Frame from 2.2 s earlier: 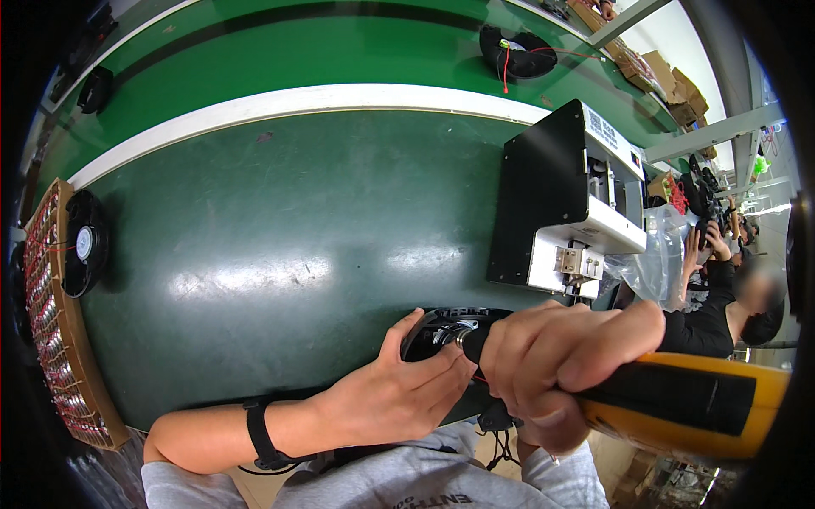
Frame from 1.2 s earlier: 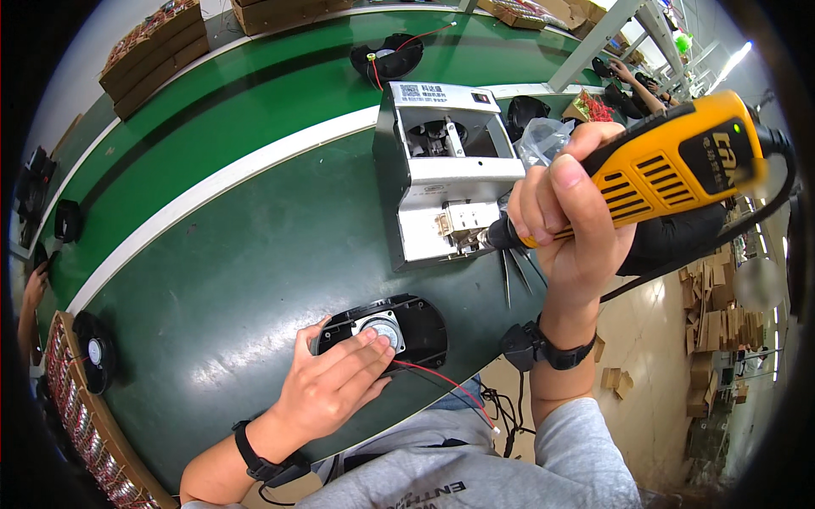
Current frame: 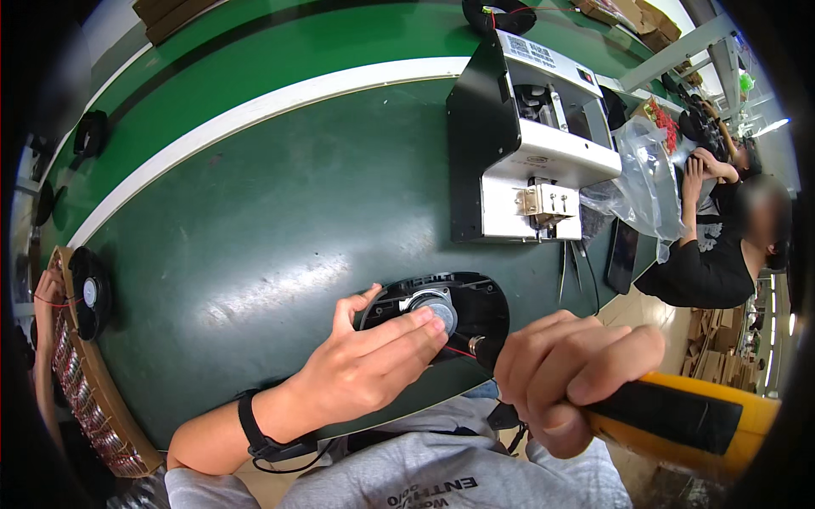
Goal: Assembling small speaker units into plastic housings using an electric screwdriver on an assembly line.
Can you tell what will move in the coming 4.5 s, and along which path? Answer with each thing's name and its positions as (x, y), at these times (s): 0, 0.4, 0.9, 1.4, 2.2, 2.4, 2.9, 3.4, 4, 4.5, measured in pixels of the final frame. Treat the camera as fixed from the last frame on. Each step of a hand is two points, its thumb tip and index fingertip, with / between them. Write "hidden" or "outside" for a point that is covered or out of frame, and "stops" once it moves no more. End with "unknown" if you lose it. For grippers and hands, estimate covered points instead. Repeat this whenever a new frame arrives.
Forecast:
yellow electric screwdriver: (637, 410) (666, 503) (689, 310) (714, 311) (713, 107) (713, 107) (713, 107) (713, 107) (754, 222) (737, 238)
black housing with speaker: (436, 316) (445, 301) (245, 25) (276, 19) stops
black housing with speaker: (90, 134) (90, 134) (90, 134) (103, 119) (454, 338) (455, 341) (452, 335) (459, 329) (452, 319) (452, 317)
left hand: (420, 359)/(431, 345) (421, 352)/(437, 321) (259, 54)/(238, 36) (130, 135)/(116, 126) (410, 380)/(423, 357) (435, 381)/(445, 319) (427, 368)/(446, 308) (427, 372)/(453, 342) (432, 368)/(445, 347) (434, 367)/(448, 343)
right hand: (504, 430)/(570, 397) (581, 387)/(613, 320) (634, 264)/(587, 273) (640, 279)/(662, 205) (453, 341)/(481, 322) (442, 343)/(472, 315) (440, 344)/(468, 313) (598, 302)/(646, 261) (738, 179)/(729, 164) (742, 222)/(729, 179)

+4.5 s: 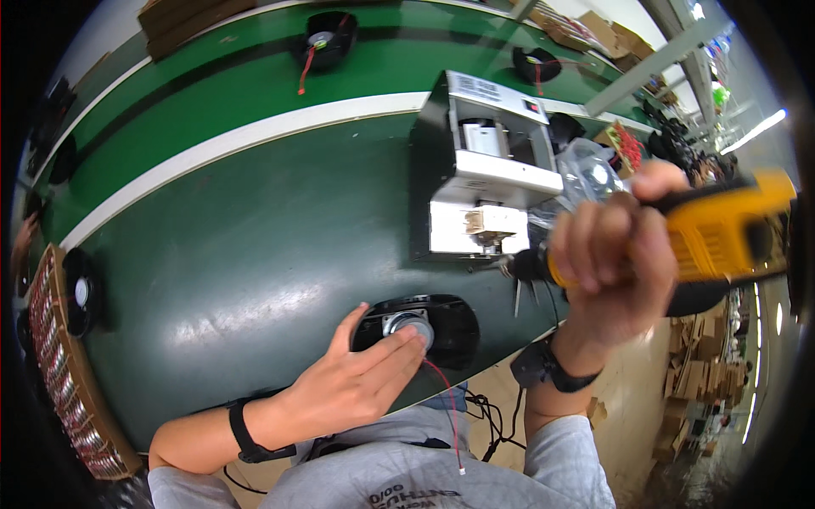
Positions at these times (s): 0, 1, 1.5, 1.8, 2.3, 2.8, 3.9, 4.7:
yellow electric screwdriver: (669, 239) (552, 401) (618, 337) (653, 266) (637, 167) stops
left hand: (399, 379)/(411, 356) (405, 392)/(415, 366) (405, 381)/(419, 361) (406, 376)/(412, 341) (396, 370)/(402, 308) (394, 371)/(404, 310) (393, 371)/(408, 314) (394, 373)/(416, 340)
right hand: (663, 221)/(649, 186) (470, 453)/(514, 372) (652, 380)/(663, 270) (611, 312)/(676, 284) (405, 342)/(423, 315) (407, 343)/(421, 314) (408, 345)/(421, 314) (640, 224)/(659, 185)

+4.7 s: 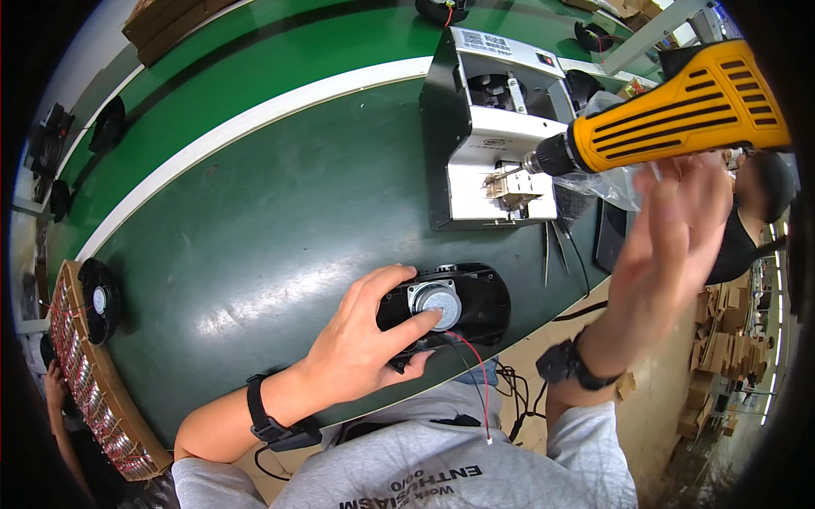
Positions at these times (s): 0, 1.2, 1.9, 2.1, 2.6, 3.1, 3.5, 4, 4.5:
yellow electric screwdriver: (665, 118) (723, 256) (692, 180) (708, 213) (701, 216) (616, 329) (600, 317) (585, 328) (622, 287)
black housing with speaker: (442, 307) (433, 304) (431, 308) (434, 307) (431, 307) (437, 308) (436, 306) (436, 306) (424, 303)
left hand: (415, 352)/(435, 317) (421, 358)/(431, 327) (420, 357)/(430, 330) (418, 355)/(429, 328) (416, 352)/(428, 326) (422, 359)/(434, 333) (426, 362)/(438, 333) (424, 366)/(436, 336) (422, 355)/(436, 334)
right hand: (670, 179)/(686, 137) (721, 244)/(721, 166) (642, 141)/(642, 109) (691, 168)/(686, 125) (703, 198)/(684, 124) (528, 389)/(578, 271) (505, 346)/(547, 249) (449, 372)/(508, 282) (429, 324)/(496, 239)

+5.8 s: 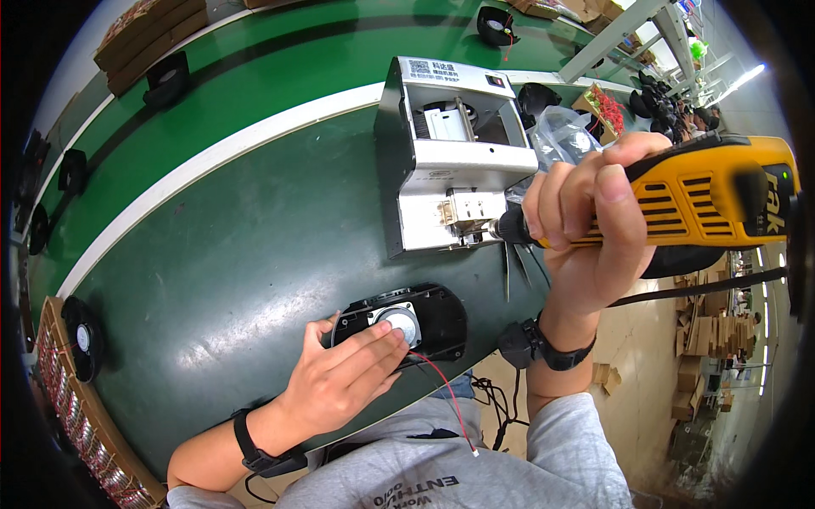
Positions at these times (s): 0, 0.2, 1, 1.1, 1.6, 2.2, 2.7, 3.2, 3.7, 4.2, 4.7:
yellow electric screwdriver: (656, 200) (643, 184) (636, 357) (609, 368) (571, 370) (539, 378) (664, 262) (618, 283) (632, 240) (550, 50) (550, 50)
black housing with speaker: (400, 327) (398, 327) (401, 327) (401, 324) (401, 322) (401, 325) (247, 210) (317, 44) stops
black housing with speaker: (167, 80) (167, 80) (167, 80) (167, 80) (167, 80) (167, 80) (167, 80) (167, 80) (115, 82) (355, 321) (398, 328)
left hand: (390, 376)/(401, 348) (390, 375)/(401, 347) (391, 375)/(403, 349) (390, 374)/(402, 348) (394, 373)/(404, 348) (395, 370)/(406, 354) (267, 258)/(255, 210) (280, 33)/(269, 23) (198, 132)/(186, 124) (369, 396)/(361, 385) (376, 376)/(394, 300)
right hand: (605, 162)/(610, 134) (601, 170)/(590, 124) (622, 410)/(643, 313) (573, 431)/(597, 340) (530, 427)/(561, 340) (461, 438)/(510, 363) (657, 295)/(653, 207) (580, 303)/(587, 234) (567, 288)/(590, 213) (389, 321)/(391, 262) (412, 342)/(425, 316)

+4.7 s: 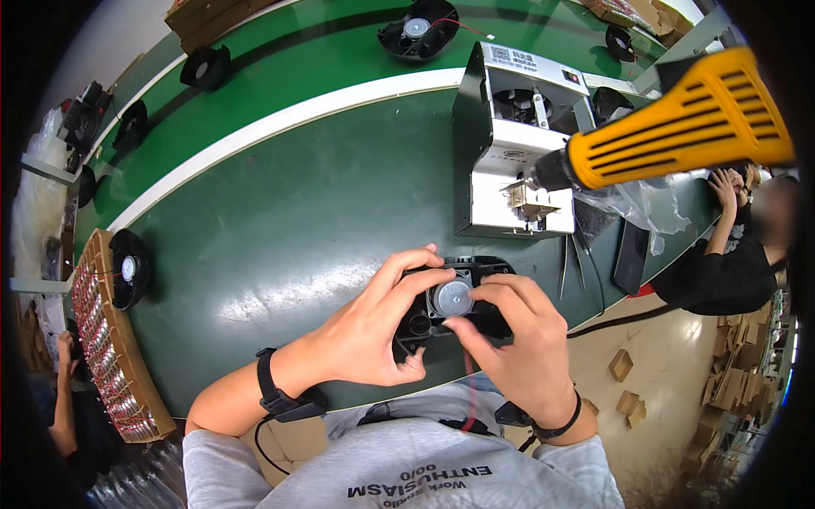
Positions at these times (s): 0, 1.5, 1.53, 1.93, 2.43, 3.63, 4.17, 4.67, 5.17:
yellow electric screwdriver: (662, 131) (687, 123) (693, 129) (718, 184) (716, 213) (583, 285) (574, 292) (608, 273) (728, 217)
black housing with speaker: (452, 302) (458, 302) (456, 302) (453, 297) (454, 296) (453, 295) (455, 294) (437, 290) (448, 294)
left hand: (419, 347)/(454, 273) (436, 342)/(462, 315) (436, 343)/(461, 316) (435, 337)/(456, 313) (432, 338)/(458, 310) (439, 344)/(456, 317) (439, 347)/(455, 321) (438, 338)/(450, 318) (435, 338)/(453, 311)
right hand: (462, 319)/(480, 295) (710, 102)/(647, 8) (719, 115)/(667, 27) (678, 126)/(680, 122) (690, 168)/(682, 138) (486, 281)/(534, 221) (452, 294)/(512, 228) (447, 270)/(497, 211) (704, 177)/(700, 142)

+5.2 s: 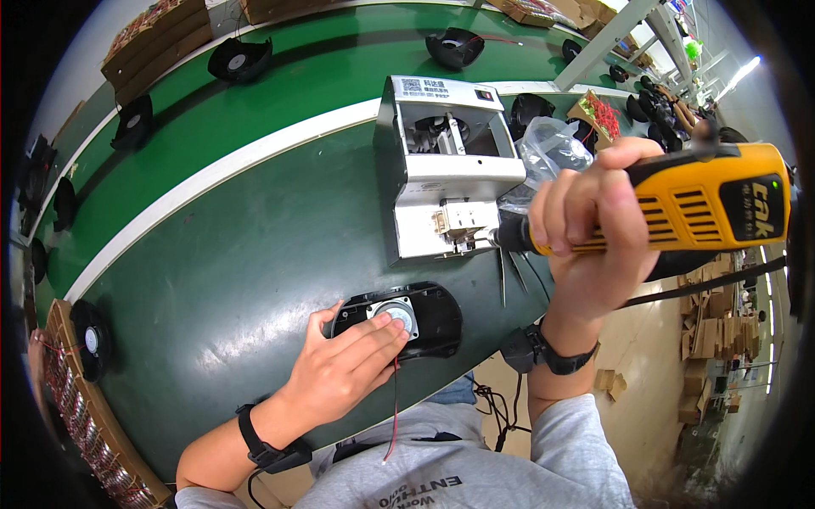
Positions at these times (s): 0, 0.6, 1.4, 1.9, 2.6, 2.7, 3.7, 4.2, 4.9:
yellow electric screwdriver: (656, 206) (516, 161) stops
metal tweezers: (509, 272) (556, 192) (612, 60) (543, 62) (436, 83) (436, 85) (434, 89) (420, 106) (427, 50)
left hand: (391, 367)/(402, 339) (398, 371)/(410, 338) (408, 244)/(387, 110) (404, 245)/(387, 114) (395, 240)/(383, 118) (394, 241)/(382, 118) unknown
right hand: (623, 178)/(616, 143) (499, 275)/(505, 255) (664, 98)/(634, 76) (485, 73)/(508, 60) (440, 163)/(443, 137) (442, 164)/(443, 138) (438, 164)/(443, 143) (429, 174)/(437, 153) (456, 133)/(449, 113)

